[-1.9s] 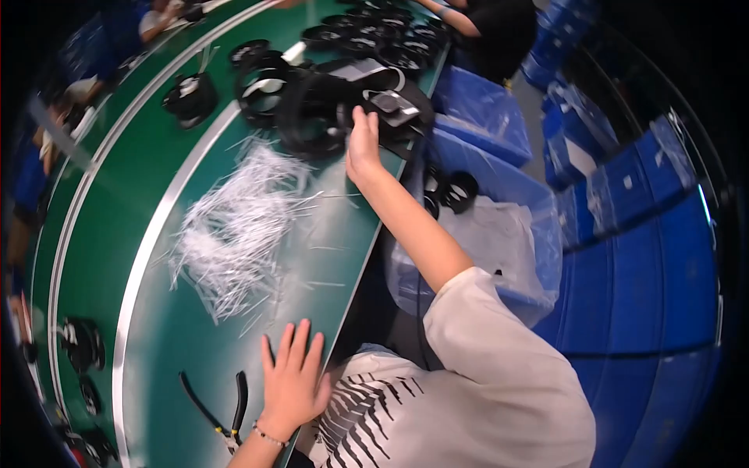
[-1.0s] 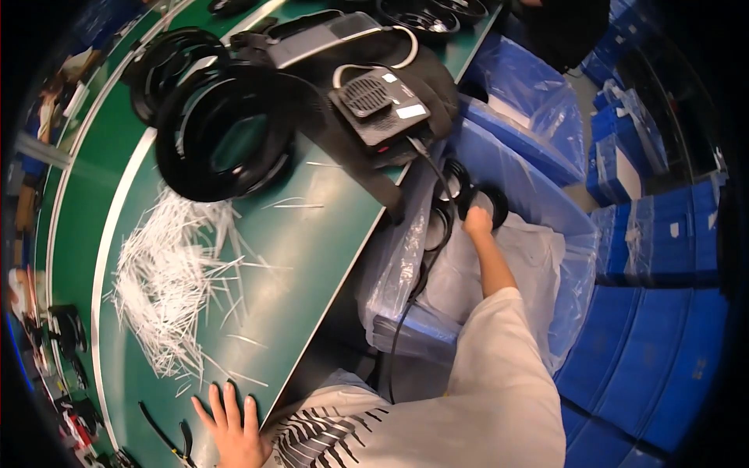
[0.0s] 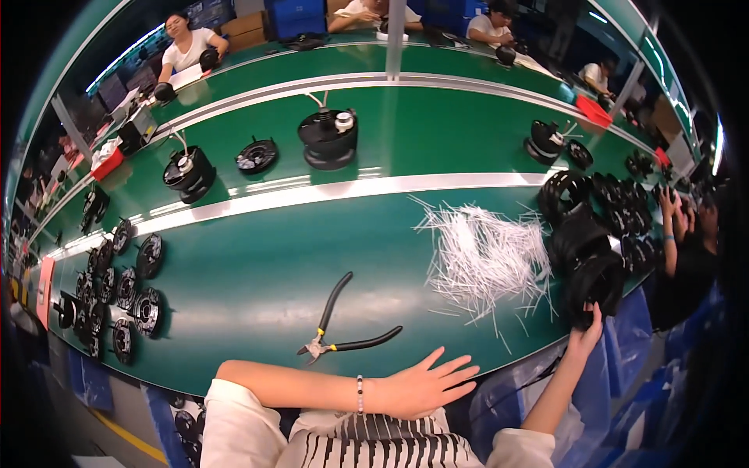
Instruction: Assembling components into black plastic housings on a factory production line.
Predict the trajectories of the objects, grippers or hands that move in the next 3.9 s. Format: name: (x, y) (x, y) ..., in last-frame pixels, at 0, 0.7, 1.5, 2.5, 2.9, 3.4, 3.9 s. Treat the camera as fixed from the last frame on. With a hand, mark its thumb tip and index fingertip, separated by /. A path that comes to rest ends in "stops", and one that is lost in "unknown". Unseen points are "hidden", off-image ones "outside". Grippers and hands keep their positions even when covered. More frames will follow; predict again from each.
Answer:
black plastic housing: (593, 288) (577, 284) stops
black and yellow cutting pliers: (339, 332) (339, 332) (368, 239) (422, 105) (434, 108) (459, 98) (453, 67)
round black base with circuit board: (255, 156) (255, 156) (255, 156) (255, 156) (255, 156) (255, 156) (364, 140)
left hand: (432, 407)/(471, 383) (345, 361)/(348, 287) (377, 264)/(377, 215) (396, 107)/(397, 108) (407, 106)/(407, 107) (413, 91)/(414, 93) (378, 160)/(377, 151)
right hand: (596, 306)/(597, 299) (579, 335)/(621, 341) (379, 260)/(375, 228) (445, 113)/(432, 97) (456, 116)/(446, 99) (477, 106)/(468, 94) (468, 81)/(463, 61)

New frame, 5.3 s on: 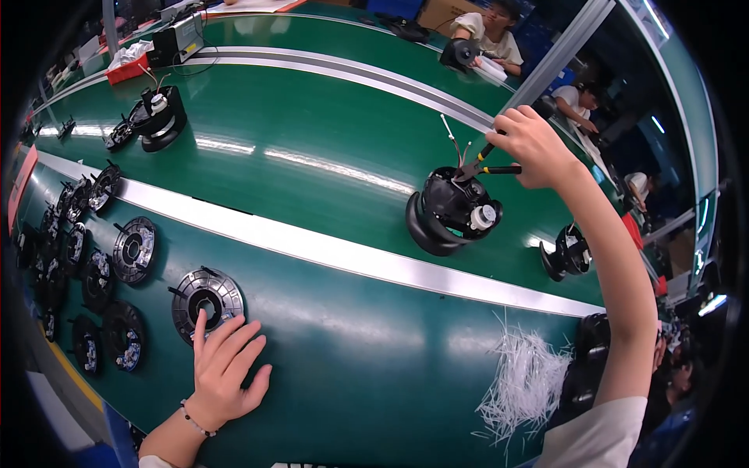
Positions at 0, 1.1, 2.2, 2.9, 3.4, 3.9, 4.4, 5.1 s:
black and yellow cutting pliers: (486, 164) (389, 442) (436, 446) stops
round black base with circuit board: (207, 304) (221, 324) stops
black plastic housing: hidden hidden (502, 464) (487, 466) (478, 467) outside (600, 458) (594, 318)
black plastic ring: hidden hidden hidden hidden outside outside outside (583, 358)
left hand: (262, 368)/(259, 343) (403, 382)/(431, 338) outside/(414, 466) outside outside outside outside (562, 355)/(594, 309)
right hand: (525, 168)/(497, 140) (399, 458)/(420, 431) (518, 462)/(517, 463) (465, 448)/(462, 442) (487, 463)/(478, 460) outside outside (614, 327)/(601, 300)

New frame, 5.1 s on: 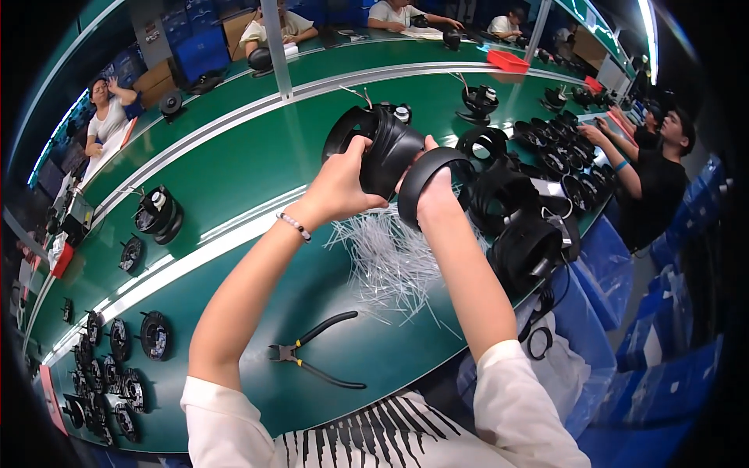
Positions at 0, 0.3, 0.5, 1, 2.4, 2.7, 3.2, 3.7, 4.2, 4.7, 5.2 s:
black and yellow cutting pliers: (308, 352) (308, 352) (308, 352) (308, 352) (308, 352) (308, 352) (308, 352) (308, 352) (320, 356) (261, 115) (268, 125)
black plastic housing: (374, 150) (367, 168) (355, 168) (337, 151) (467, 154) (453, 164) (433, 176) stops
black plastic ring: (435, 187) (423, 191) (430, 227) (414, 251) hidden hidden hidden hidden hidden hidden hidden
round black base with circuit board: (131, 254) (131, 254) (131, 254) (131, 254) (131, 254) (131, 254) (131, 254) (190, 231) (135, 307) stops
left hand: (384, 203)/(372, 144) (390, 204)/(368, 152) (372, 193)/(344, 148) (365, 180)/(336, 137) (445, 187)/(440, 186) (432, 191)/(439, 177) (249, 188)/(236, 152) (205, 234)/(197, 224) (154, 296)/(144, 292) (241, 156)/(233, 153) (259, 151)/(256, 152)
right hand: (436, 135)/(391, 131) (415, 144)/(385, 155) (412, 218)/(407, 213) (435, 195)/(425, 209) (462, 194)/(476, 171) (454, 197)/(467, 172) (441, 197)/(451, 171) (445, 194)/(457, 169) (364, 377)/(322, 338) (289, 108)/(267, 101) (272, 117)/(270, 113)

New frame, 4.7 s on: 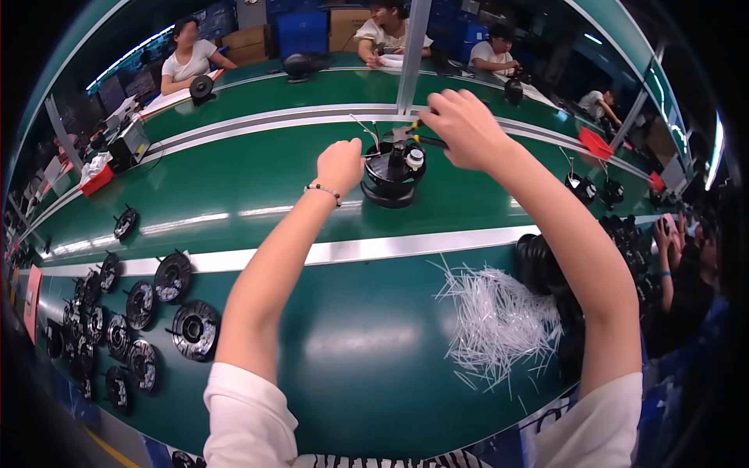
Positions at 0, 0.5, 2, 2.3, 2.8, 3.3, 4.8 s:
black and yellow cutting pliers: (419, 132) (402, 140) (409, 392) stops
black plastic ring: (555, 419) (555, 419) (555, 419) (555, 419) (538, 421) (541, 406) hidden
left hand: (363, 161)/(355, 154) (378, 162)/(374, 162) (402, 461)/(427, 444) (386, 443)/(427, 407) (391, 444)/(423, 401) (410, 446)/(425, 403) (396, 446)/(434, 405)
right hand: (451, 139)/(432, 121) (410, 134)/(408, 129) (511, 438)/(522, 428) (552, 432)/(557, 426) (526, 427)/(531, 421) (562, 410)/(557, 406) (499, 410)/(509, 402)

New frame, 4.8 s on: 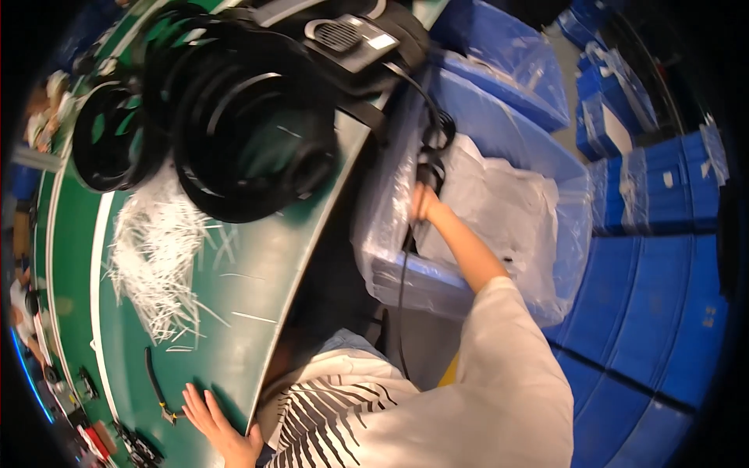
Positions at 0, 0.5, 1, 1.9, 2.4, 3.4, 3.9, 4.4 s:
black plastic housing: (428, 179) (450, 186) (413, 176) (167, 140) (174, 155) (154, 188) (144, 188) (144, 188)
left hand: (246, 425)/(205, 390) (273, 419)/(229, 385) (162, 369)/(118, 354) (102, 394)/(79, 385) (206, 248)/(180, 202) (176, 266)/(161, 238) (262, 385)/(260, 347) (286, 385)/(282, 342)
right hand: (405, 217)/(410, 198) (417, 201)/(420, 189) (482, 137)/(496, 126) (179, 148)/(167, 142) (212, 151)/(199, 157) (199, 154)/(227, 57) (446, 160)/(441, 144) (423, 159)/(423, 154)

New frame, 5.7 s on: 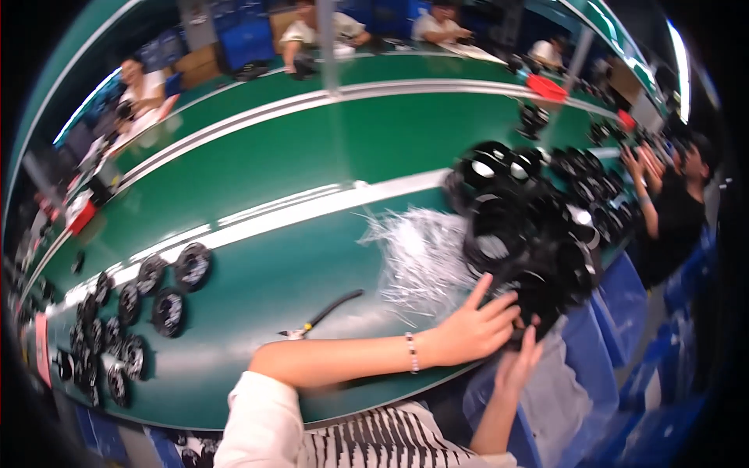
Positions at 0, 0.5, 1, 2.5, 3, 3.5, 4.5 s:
round black base with circuit board: (193, 267) (193, 267) (193, 267) (193, 267) (193, 267) (193, 267) (322, 270)
black plastic housing: (529, 298) (551, 285) (522, 286) (501, 303) stops
black plastic ring: hidden hidden (491, 325) (344, 274) (335, 283) (346, 287) (310, 274)
left hand: (499, 337)/(503, 327) (505, 338)/(499, 332) (447, 374)/(439, 359) outside unknown
right hand: (531, 329)/(535, 313) (544, 327)/(521, 304) (454, 340)/(545, 283) (377, 277)/(335, 245) (371, 294)/(335, 249) (363, 326)/(346, 245) (308, 312)/(353, 220)

